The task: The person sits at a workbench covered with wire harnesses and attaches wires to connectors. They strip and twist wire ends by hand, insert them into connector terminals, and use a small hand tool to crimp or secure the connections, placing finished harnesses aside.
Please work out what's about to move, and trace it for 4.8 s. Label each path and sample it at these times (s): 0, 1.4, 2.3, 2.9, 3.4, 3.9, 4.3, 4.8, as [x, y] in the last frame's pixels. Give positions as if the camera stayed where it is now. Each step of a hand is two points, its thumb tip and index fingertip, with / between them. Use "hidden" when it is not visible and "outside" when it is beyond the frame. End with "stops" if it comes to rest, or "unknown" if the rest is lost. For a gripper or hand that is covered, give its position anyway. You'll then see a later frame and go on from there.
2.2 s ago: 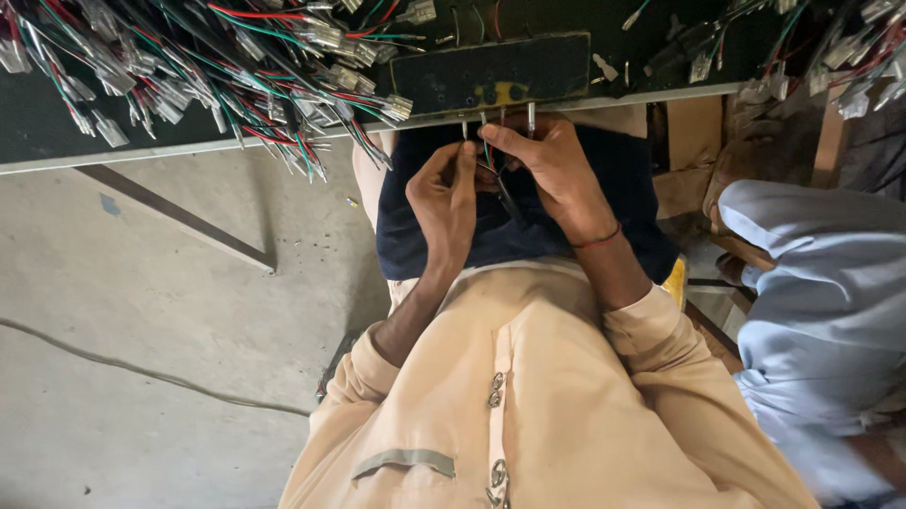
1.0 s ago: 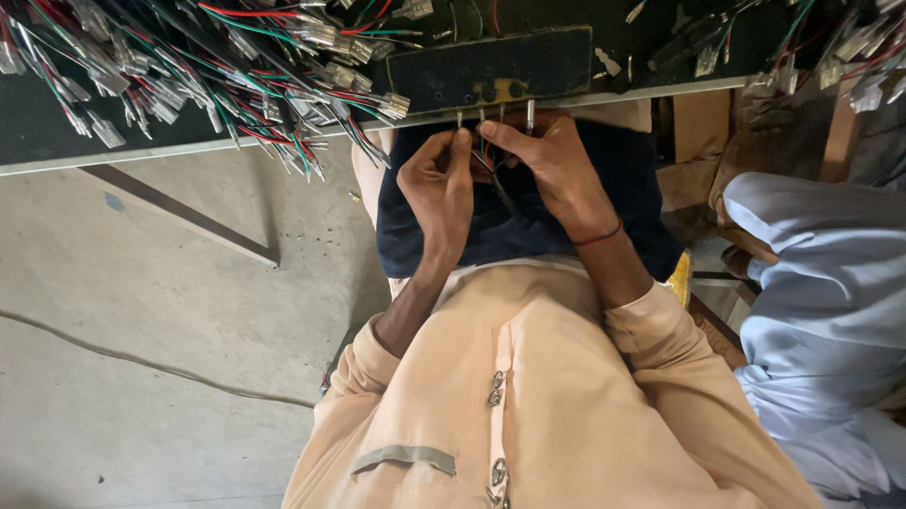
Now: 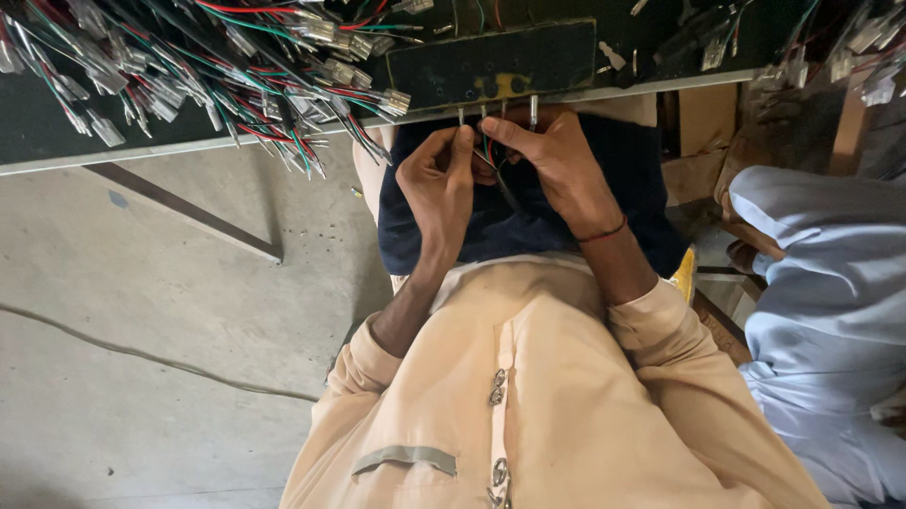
black wire harness with key switch: [504, 188] [503, 188] [517, 179] [514, 192] [506, 197] [502, 200] [507, 203] [498, 207]
black-headed keys on a ring: hidden hidden hidden [673, 222] [659, 213] [705, 196] [764, 174] [707, 213]
left hand: [467, 129]/[478, 135] [467, 124]/[475, 134] [633, 228]/[691, 172] [639, 232]/[617, 218] [634, 223]/[612, 211] [636, 226]/[610, 210] [639, 225]/[616, 212] [616, 230]/[604, 217]
right hand: [490, 125]/[490, 128] [504, 169]/[475, 147] [647, 217]/[653, 191] [708, 238]/[693, 210] [686, 234]/[682, 216] [784, 230]/[782, 201] [728, 203]/[728, 176] [663, 213]/[686, 192]

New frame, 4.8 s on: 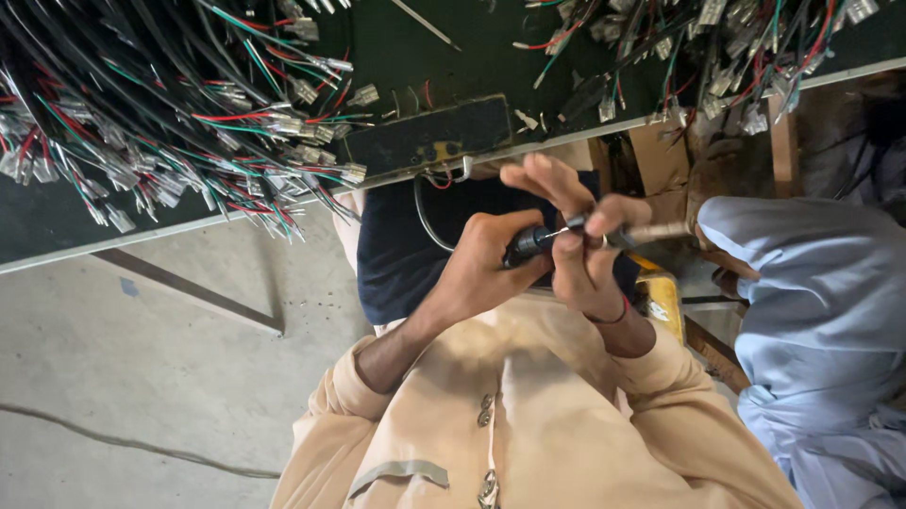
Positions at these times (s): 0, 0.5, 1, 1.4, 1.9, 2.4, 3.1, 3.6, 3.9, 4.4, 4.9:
black wire harness with key switch: [447, 247] [429, 246] [423, 236] [513, 319] hidden hidden hidden hidden hidden hidden hidden
black wire harness with key switch: hidden hidden hidden hidden hidden outside [508, 230] [482, 255] [497, 267] [490, 256] [486, 266]
black-headed keys on a ring: [606, 230] [583, 252] [561, 240] [573, 329] hidden hidden hidden hidden hidden hidden hidden
left hand: [550, 257]/[539, 247] [533, 261]/[524, 241] [525, 234]/[512, 216] [519, 352]/[496, 300] outside [430, 154]/[414, 107] [510, 250]/[518, 225] [473, 237]/[495, 251] [489, 250]/[500, 254] [470, 242]/[486, 241] [478, 252]/[477, 248]
right hand: [570, 234]/[589, 216] [558, 248]/[538, 217] [569, 239]/[560, 219] [485, 327]/[463, 297] [309, 120]/[258, 81] outside [528, 244]/[503, 221] [505, 227]/[500, 212] [497, 229]/[500, 220] [510, 208]/[501, 203] [506, 203]/[500, 198]

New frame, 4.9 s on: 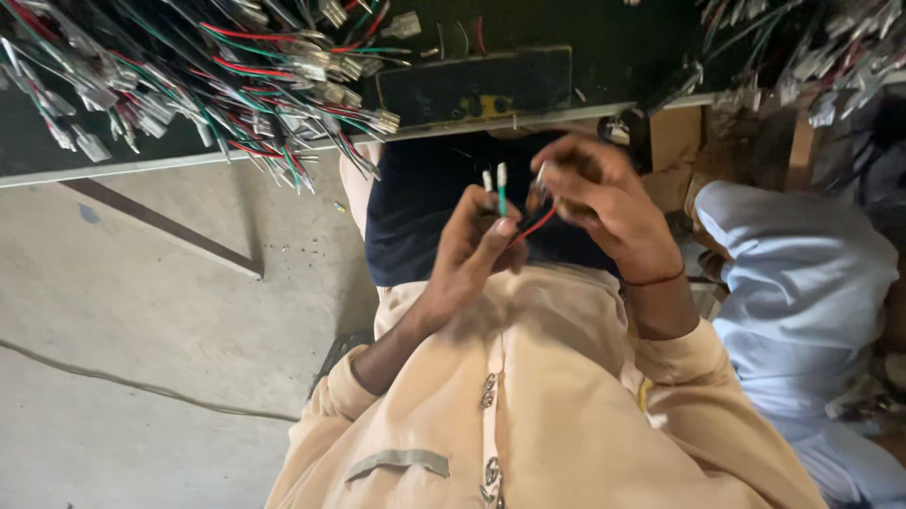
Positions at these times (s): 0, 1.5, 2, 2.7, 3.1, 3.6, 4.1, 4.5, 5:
black wire harness with key switch: [515, 240] [494, 210] [502, 214] [499, 212] [497, 216] [491, 205] [488, 205] [491, 198] [497, 202]
left hand: [509, 225]/[506, 219] [476, 157]/[481, 163] [484, 160]/[485, 169] [493, 154]/[494, 160] [490, 160]/[489, 168] [490, 137]/[489, 150] [475, 143]/[472, 151] [461, 156]/[473, 151] [470, 154]/[469, 150]
right hand: [548, 173]/[540, 167] [521, 138]/[515, 152] [519, 129]/[518, 150] [519, 150]/[509, 147] [519, 149]/[510, 145] [530, 125]/[516, 134] [494, 158]/[492, 163] [492, 137]/[484, 145] [497, 136]/[492, 148]

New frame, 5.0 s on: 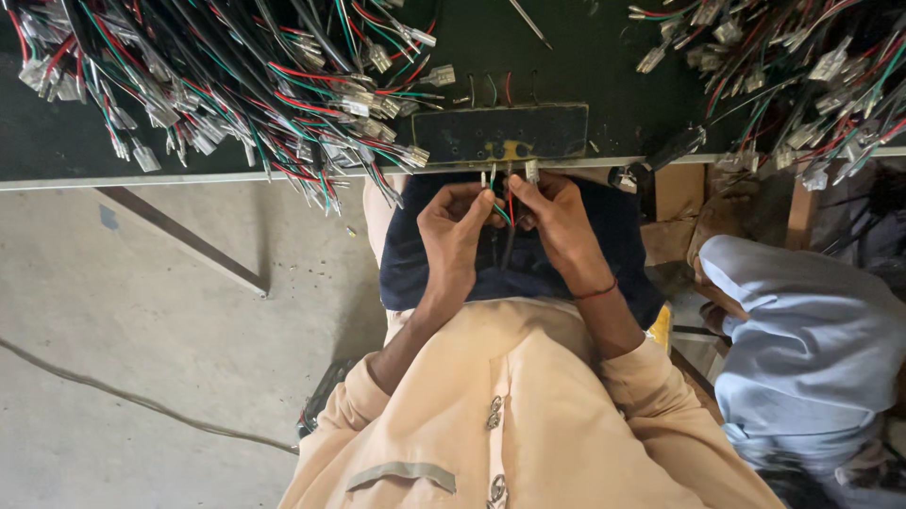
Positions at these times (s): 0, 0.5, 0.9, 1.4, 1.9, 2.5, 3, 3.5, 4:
black wire harness with key switch: [510, 238] [508, 239] [495, 237] [492, 237] [489, 237] [482, 243] [484, 238] [486, 239] [495, 241]
black-headed keys on a ring: hidden hidden hidden hidden hidden hidden [611, 256] [608, 267] [820, 206]
left hand: [488, 191]/[487, 188] [488, 189]/[485, 186] [486, 181]/[481, 180] [474, 181]/[476, 181] [472, 174]/[472, 176] [591, 260]/[605, 214] [585, 259]/[576, 249] [584, 282]/[571, 265] [606, 271]/[580, 264]
right hand: [514, 177]/[508, 188] [514, 177]/[508, 188] [503, 193]/[497, 198] [492, 181]/[489, 172] [504, 226]/[462, 199] [607, 262]/[614, 250] [619, 268]/[622, 263] [605, 276]/[616, 271] [691, 239]/[670, 234]

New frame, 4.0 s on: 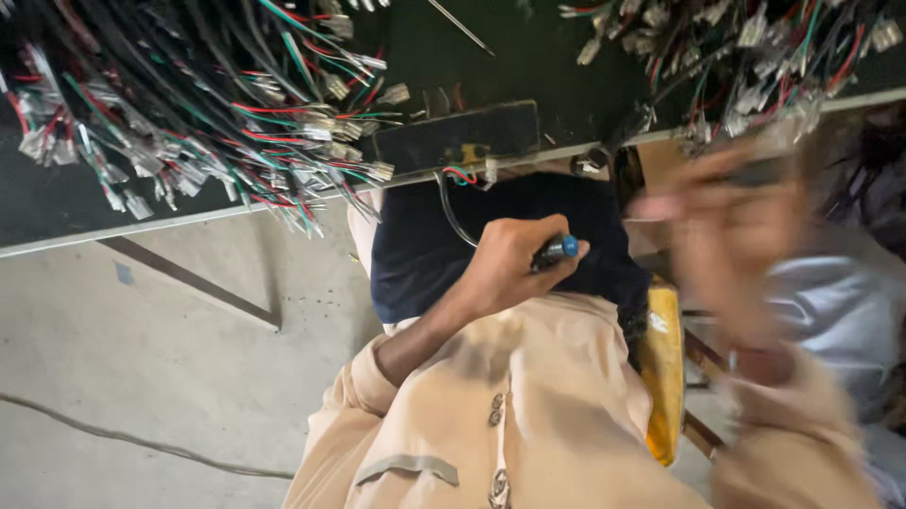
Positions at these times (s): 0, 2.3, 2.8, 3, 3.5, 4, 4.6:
black wire harness with key switch: hidden hidden hidden hidden [700, 158] [523, 240] [490, 229]
left hand: [578, 255]/[553, 252] outside [498, 252]/[509, 243] [489, 249]/[503, 240] [494, 258]/[511, 243] [520, 253]/[520, 244] [489, 225]/[496, 212]
right hand: [652, 212]/[633, 211] outside unknown

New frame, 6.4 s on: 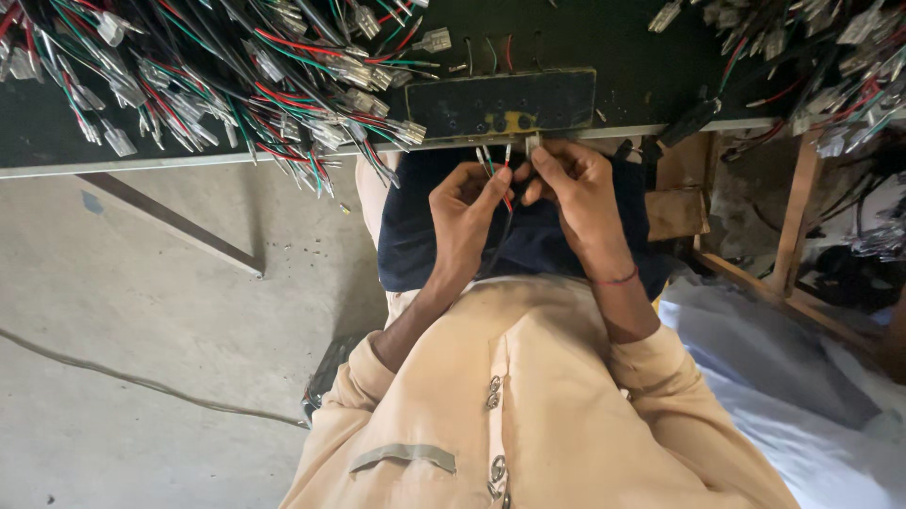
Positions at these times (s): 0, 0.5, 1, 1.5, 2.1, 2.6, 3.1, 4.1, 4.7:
black wire harness with key switch: [505, 229] [504, 224] [507, 224] [520, 196] [507, 229] [508, 227] [511, 228] [501, 224] [501, 224]
left hand: [503, 173]/[504, 174] [510, 163]/[510, 170] [510, 160]/[507, 172] [519, 150]/[510, 162] [514, 170]/[514, 169] [509, 159]/[505, 170] [511, 162]/[508, 174] [491, 161]/[486, 152] [488, 161]/[491, 159]
right hand: [538, 153]/[527, 155] [539, 145]/[531, 146] [537, 145]/[528, 145] [540, 151]/[528, 162] [526, 154]/[520, 155] [522, 155]/[517, 157] [522, 154]/[517, 157] [509, 152]/[501, 148] [510, 154]/[505, 147]

